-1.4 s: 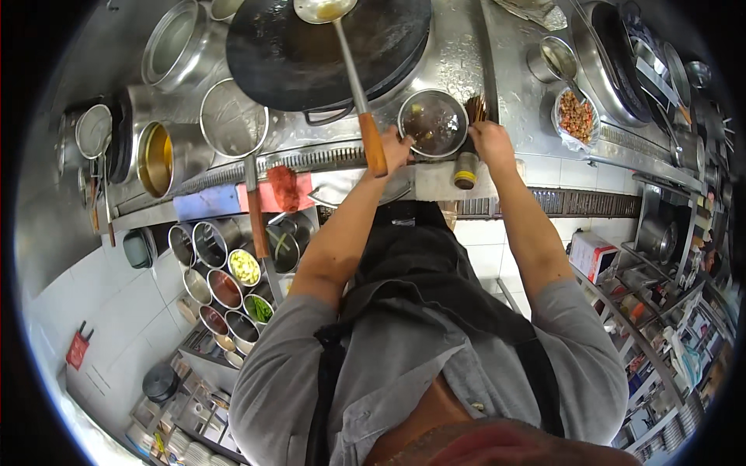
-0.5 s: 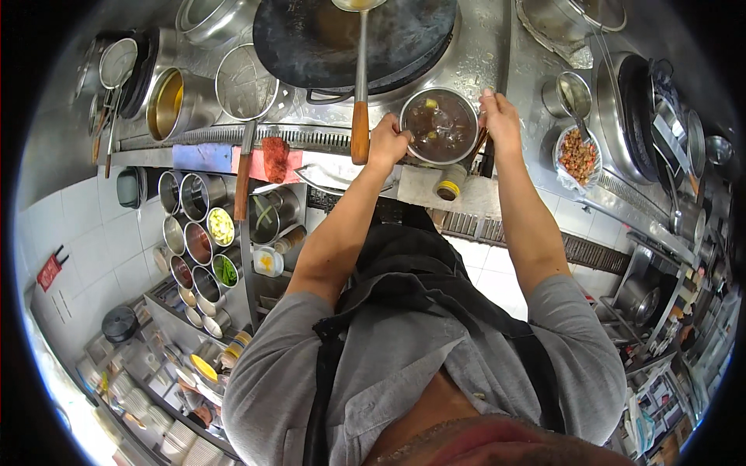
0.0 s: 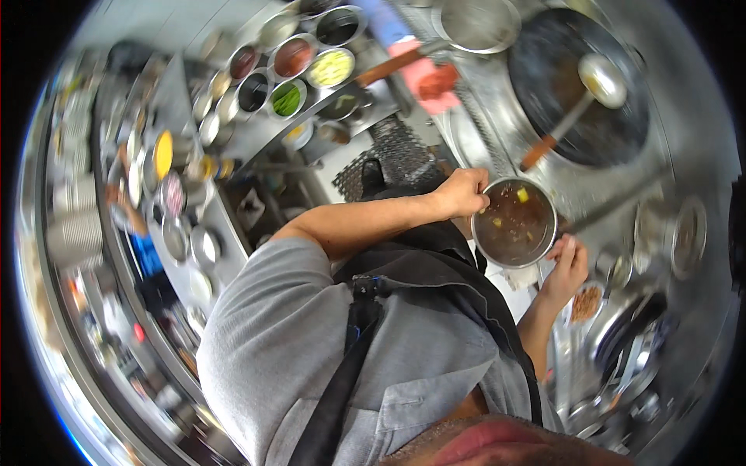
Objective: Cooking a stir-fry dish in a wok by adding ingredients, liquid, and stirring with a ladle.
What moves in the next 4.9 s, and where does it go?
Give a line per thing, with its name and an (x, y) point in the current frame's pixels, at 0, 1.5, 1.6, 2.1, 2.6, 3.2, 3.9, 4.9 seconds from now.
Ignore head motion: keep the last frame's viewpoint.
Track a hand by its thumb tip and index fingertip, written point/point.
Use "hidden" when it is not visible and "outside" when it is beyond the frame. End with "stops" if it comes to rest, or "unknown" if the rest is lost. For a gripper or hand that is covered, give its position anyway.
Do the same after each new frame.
small steel pot of brown broth: (514, 223) (239, 143) (238, 135) (238, 135) hidden hidden hidden hidden
long steel ladle with wooden handle: (576, 112) (576, 112) (576, 112) (567, 94) outside outside hidden hidden
left hand: (483, 198)/(476, 189) (241, 156)/(237, 161) (276, 122)/(273, 121) (526, 121)/(524, 128) outside outside outside outside
right hand: (570, 236)/(563, 233) (472, 169)/(481, 185) (518, 177)/(520, 182) (568, 231)/(568, 226) (514, 81)/(530, 76) (548, 139)/(564, 136) (534, 181)/(541, 183) (534, 184)/(542, 187)

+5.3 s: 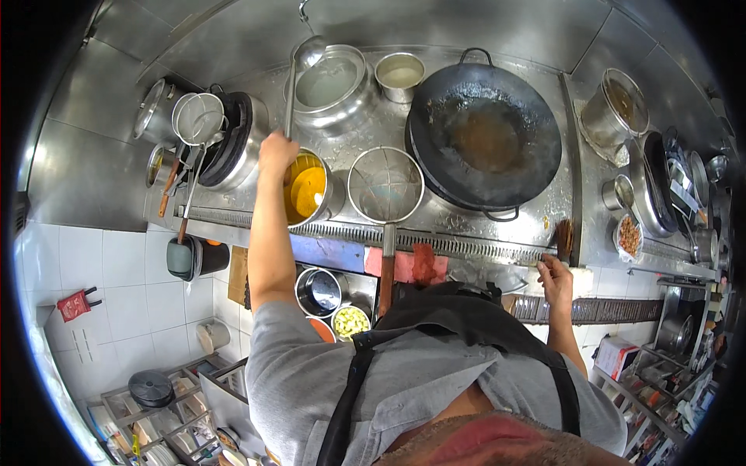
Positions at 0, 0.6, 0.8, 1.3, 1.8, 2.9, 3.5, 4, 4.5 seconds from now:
long steel ladle with wooden handle: (290, 103) (307, 98) (303, 103) (395, 152) (441, 150) (329, 101) (349, 113) (448, 158) (468, 201)
bamboo wok brush: (564, 247) (564, 247) (564, 247) (564, 247) (564, 247) (564, 247) (562, 252) (579, 243) (506, 144)
left hand: (293, 139)/(284, 130) (293, 102)/(306, 105) (286, 116)/(301, 117) (336, 199)/(361, 193) (404, 218)/(404, 190) (323, 115)/(323, 117) (321, 126)/(347, 125) (437, 198)/(434, 193) (419, 238)/(423, 219)
right hand: (540, 262)/(544, 254) (531, 251)/(536, 241) (519, 207)/(522, 199) (470, 137)/(470, 131) (571, 263)/(573, 259) (525, 330)/(532, 327) (549, 264)/(565, 252) (576, 266)/(578, 250) (524, 143)/(516, 135)

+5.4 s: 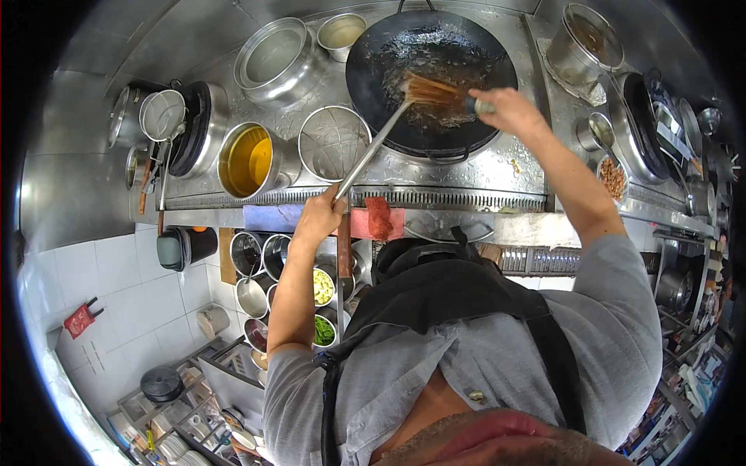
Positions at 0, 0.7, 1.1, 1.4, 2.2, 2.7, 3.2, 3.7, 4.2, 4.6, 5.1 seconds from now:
long steel ladle with wooden handle: (375, 146) (382, 143) (393, 147) (393, 139) (522, 162) (527, 174) stops
bamboo wok brush: (446, 96) (477, 60) (430, 112) (454, 95) (574, 192) (446, 39) (471, 58) (483, 87) (457, 90) (404, 107) (409, 109)
left hand: (342, 196)/(337, 183) (352, 195)/(348, 190) (362, 187)/(381, 191) (378, 200)/(374, 186) (512, 207)/(505, 176) (471, 162)/(460, 166) (455, 165)/(445, 171) (451, 163)/(441, 169) (450, 164)/(440, 169) (428, 175)/(421, 167) (388, 222)/(371, 214)
right hand: (486, 109)/(476, 86) (495, 81)/(490, 63) (462, 114)/(456, 96) (486, 108)/(476, 93) (574, 227)/(583, 211) (460, 58)/(461, 48) (487, 63)/(485, 56) (507, 94)/(506, 85) (484, 91)/(482, 81) (432, 108)/(429, 94) (441, 115)/(437, 99)

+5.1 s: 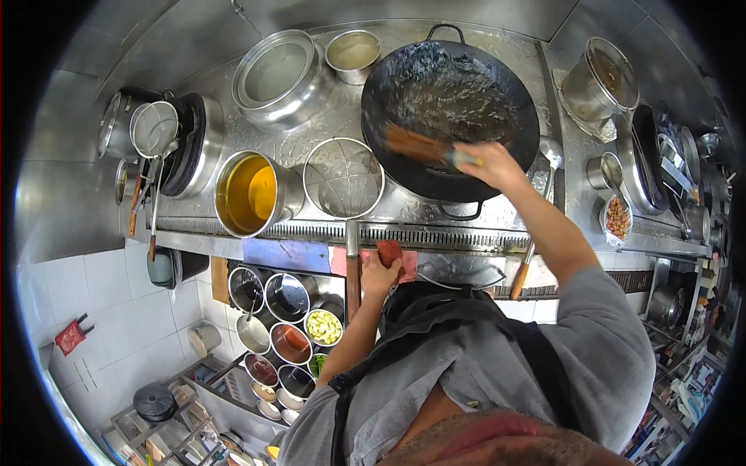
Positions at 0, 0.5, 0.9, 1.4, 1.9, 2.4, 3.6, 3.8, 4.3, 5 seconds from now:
long steel ladle with wooden handle: (540, 218) (540, 218) (540, 218) (540, 218) (540, 218) (540, 218) (540, 218) (527, 103) (304, 83) (458, 109)
bamboo wok brush: (431, 149) (419, 120) (554, 116) (529, 197) (484, 225) (471, 213) (548, 228) (549, 228) stops
large black wok: (450, 121) (450, 121) (450, 121) (446, 133) (422, 120) (449, 120) stops
crumpled red cloth: (389, 255) (383, 259) (432, 214) (408, 219) (348, 199) (372, 200) (408, 225) (387, 256) (378, 260) (378, 260)
left hand: (398, 260)/(379, 251) (389, 247)/(386, 239) (427, 189)/(432, 192) (411, 202)/(411, 193) (353, 190)/(355, 178) (371, 201)/(368, 189) (409, 208)/(390, 198) (394, 260)/(370, 244) (394, 254)/(365, 239) (447, 223)/(434, 193)
right hand: (465, 158)/(462, 139) (451, 136)/(451, 117) (577, 136)/(579, 119) (549, 225)/(553, 201) (504, 251)/(504, 226) (496, 236)/(494, 212) (550, 248)/(552, 243) (518, 176)/(521, 168) (312, 94)/(315, 95) (495, 139)/(481, 135)

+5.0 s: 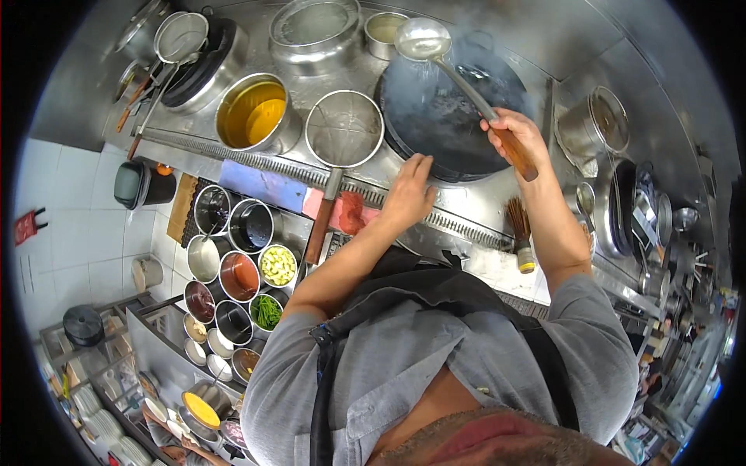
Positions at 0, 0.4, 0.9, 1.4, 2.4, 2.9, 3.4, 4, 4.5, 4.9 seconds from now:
long steel ladle with wooden handle: (469, 91) (457, 85) (286, 41) (313, 36) (297, 32) outside outside (323, 2) (298, 34) (330, 33)
left hand: (431, 186)/(427, 155) (455, 173)/(458, 162) (287, 70)/(279, 67) (301, 44)/(300, 47) (291, 60)/(287, 60) outside (329, 10)/(325, 15) (316, 5)/(313, 4) (292, 36)/(289, 36) (287, 46)/(310, 48)
right hand: (493, 117)/(482, 114) (449, 133)/(455, 111) (450, 167)/(457, 145) (480, 240)/(485, 227) (510, 265)/(514, 260) (501, 289)/(505, 286) (521, 288)/(523, 285) (519, 284)/(523, 280) (525, 271)/(530, 267) (522, 256)/(533, 246)

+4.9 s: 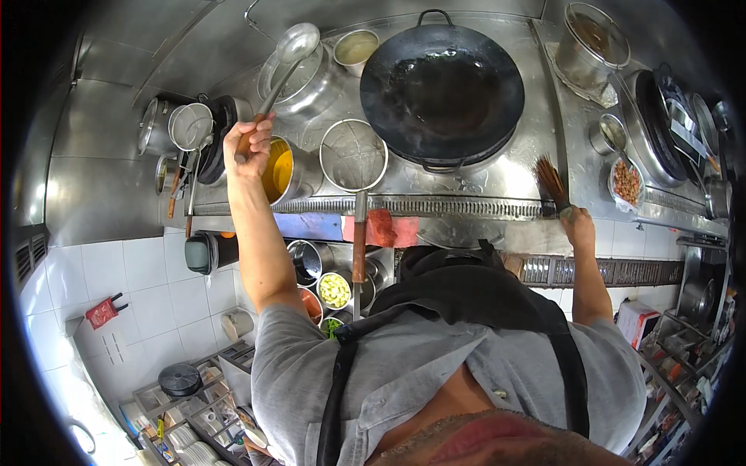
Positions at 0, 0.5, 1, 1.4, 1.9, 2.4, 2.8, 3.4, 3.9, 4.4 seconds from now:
long steel ladle with wooden handle: (274, 96) (392, 113) (498, 61) (540, 109) (549, 175) (523, 178) stops
bamboo wok brush: (557, 193) (547, 188) (549, 82) (567, 161) (597, 209) (449, 59) (424, 64) (432, 58) (441, 84) (446, 129)
left hand: (251, 121)/(271, 111) (360, 157)/(368, 146) (451, 114)/(450, 86) (519, 134)/(514, 117) (537, 225)/(532, 195) (466, 163)/(456, 171) (445, 163)/(436, 170) (441, 167)/(435, 172) (394, 226)/(376, 218) (391, 216)/(385, 209)
right hand: (567, 215)/(575, 201) (558, 221)/(567, 197) (558, 102)/(563, 92) (582, 185)/(585, 168) (599, 240)/(609, 226) (467, 64)/(466, 52) (439, 76)/(442, 63) (444, 64)/(446, 52) (456, 90)/(451, 75) (462, 128)/(452, 110)

